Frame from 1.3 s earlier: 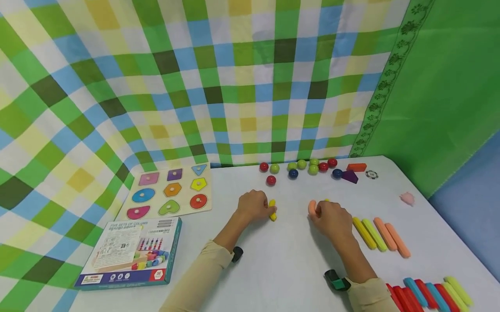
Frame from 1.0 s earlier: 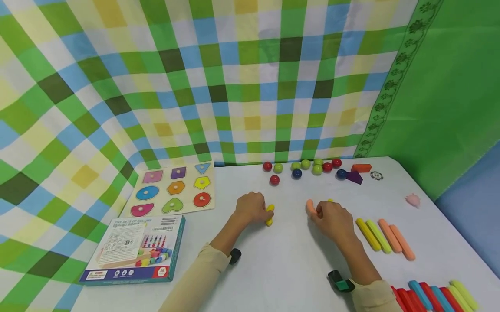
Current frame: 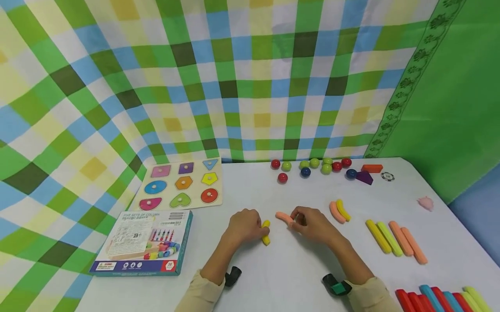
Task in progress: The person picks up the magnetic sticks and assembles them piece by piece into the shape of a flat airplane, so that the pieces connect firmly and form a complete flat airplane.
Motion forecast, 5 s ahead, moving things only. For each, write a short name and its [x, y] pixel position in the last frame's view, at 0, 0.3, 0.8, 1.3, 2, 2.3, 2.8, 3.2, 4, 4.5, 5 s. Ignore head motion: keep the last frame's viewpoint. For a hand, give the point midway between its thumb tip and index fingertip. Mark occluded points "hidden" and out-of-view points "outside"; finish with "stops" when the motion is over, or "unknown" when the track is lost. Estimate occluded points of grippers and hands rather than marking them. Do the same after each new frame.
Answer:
yellow curved magnetic stick: [266, 232] [265, 233] [276, 245] [268, 252] stops
peach curved magnetic stick: [285, 218] [281, 218] [278, 222] [271, 226] [268, 227] stops
short red magnetic stick: [405, 302] [405, 302] [405, 302] [405, 302] [405, 302] [405, 303] [376, 272] [301, 228] [282, 223] [287, 218] [284, 222]
right hand: [294, 224] [289, 219] [286, 221] [284, 221] [396, 272] [406, 304] [373, 277] [303, 233] [282, 226] [290, 221] [291, 224]

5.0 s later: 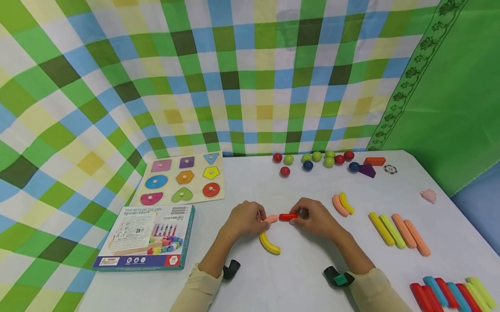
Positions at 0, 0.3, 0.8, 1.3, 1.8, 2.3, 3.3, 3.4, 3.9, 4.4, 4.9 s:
yellow curved magnetic stick: [268, 245] [268, 245] [261, 254] [259, 253] [259, 253] [259, 253] [259, 253] [259, 253] [259, 253] [261, 253] [266, 249]
peach curved magnetic stick: [270, 219] [269, 220] [256, 235] [254, 236] [254, 237] [254, 237] [253, 236] [253, 235] [257, 229] [261, 224] [264, 221]
short red magnetic stick: [288, 217] [287, 217] [276, 222] [276, 223] [276, 223] [276, 223] [275, 222] [275, 221] [274, 221] [274, 222] [277, 218]
short red magnetic stick: [421, 297] [421, 297] [421, 297] [421, 297] [420, 294] [417, 291] [324, 252] [311, 252] [293, 253] [293, 253] [288, 253]
left hand: [270, 224] [271, 224] [274, 226] [273, 226] [273, 226] [273, 226] [273, 225] [272, 225] [270, 225] [269, 261] [275, 256]
right hand: [295, 218] [293, 219] [286, 221] [367, 236] [422, 291] [416, 296] [320, 256] [308, 256] [296, 257] [297, 256] [291, 255]

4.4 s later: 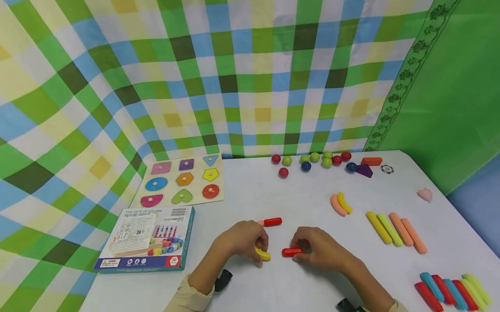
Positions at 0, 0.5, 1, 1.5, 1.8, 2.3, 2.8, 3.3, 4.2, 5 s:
short red magnetic stick: [292, 252] [287, 253] [288, 250] [291, 241] [291, 242] [287, 248] [285, 250] [281, 252] stops
left hand: [268, 260] [274, 255] [274, 255] [273, 254] [274, 253] [275, 253] [276, 255] [276, 255] [273, 227] [267, 226]
right hand: [295, 255] [290, 254] [289, 254] [291, 241] [294, 242] [294, 250] [292, 250] [300, 239] [300, 180] [289, 184]

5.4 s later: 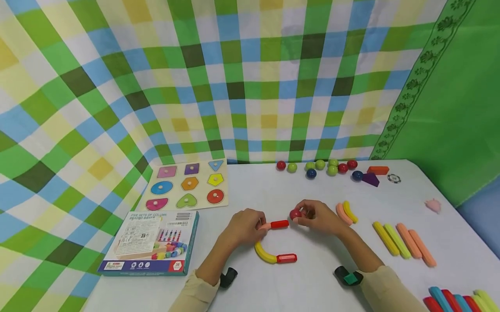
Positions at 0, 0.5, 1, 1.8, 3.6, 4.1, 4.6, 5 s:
red magnetic ball: [295, 215] [294, 221] [294, 225] stops
short red magnetic stick: [432, 305] [432, 305] [432, 305] hidden hidden [351, 234] [298, 208] [293, 211]
right hand: [298, 217] [298, 224] [327, 208] [361, 213] unknown

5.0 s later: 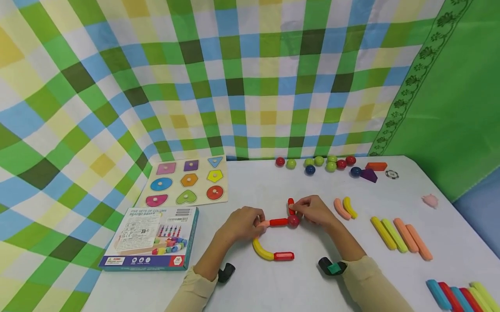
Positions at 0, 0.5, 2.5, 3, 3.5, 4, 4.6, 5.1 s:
short light blue magnetic stick: [439, 295] [439, 295] hidden [389, 271] [327, 270] [309, 276] stops
left hand: [268, 229] [268, 229] [267, 229] [267, 229] [276, 236] [280, 259] stops

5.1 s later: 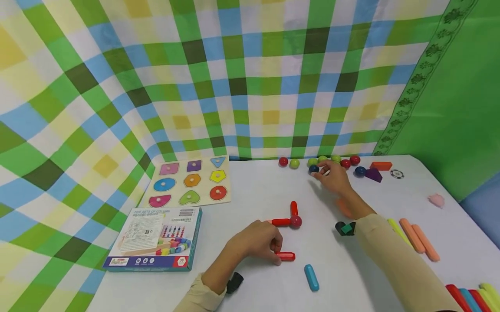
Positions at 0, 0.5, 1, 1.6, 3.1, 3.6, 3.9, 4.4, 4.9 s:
short red magnetic stick: [286, 257] [285, 256] [286, 255] [290, 244] stops
short light blue magnetic stick: [312, 277] [312, 277] [312, 277] [312, 277] [312, 278] [310, 268] [307, 263] [304, 262] [303, 264]
dark blue magnetic ball: [313, 169] [313, 171] [311, 205] [307, 243] [302, 244] stops
left hand: [283, 259] [282, 259] [283, 258] [288, 249] [296, 249] stops
right hand: [319, 170] [319, 171] [314, 208] [310, 246] [317, 277] [315, 269] [312, 262] [308, 261] [327, 232]

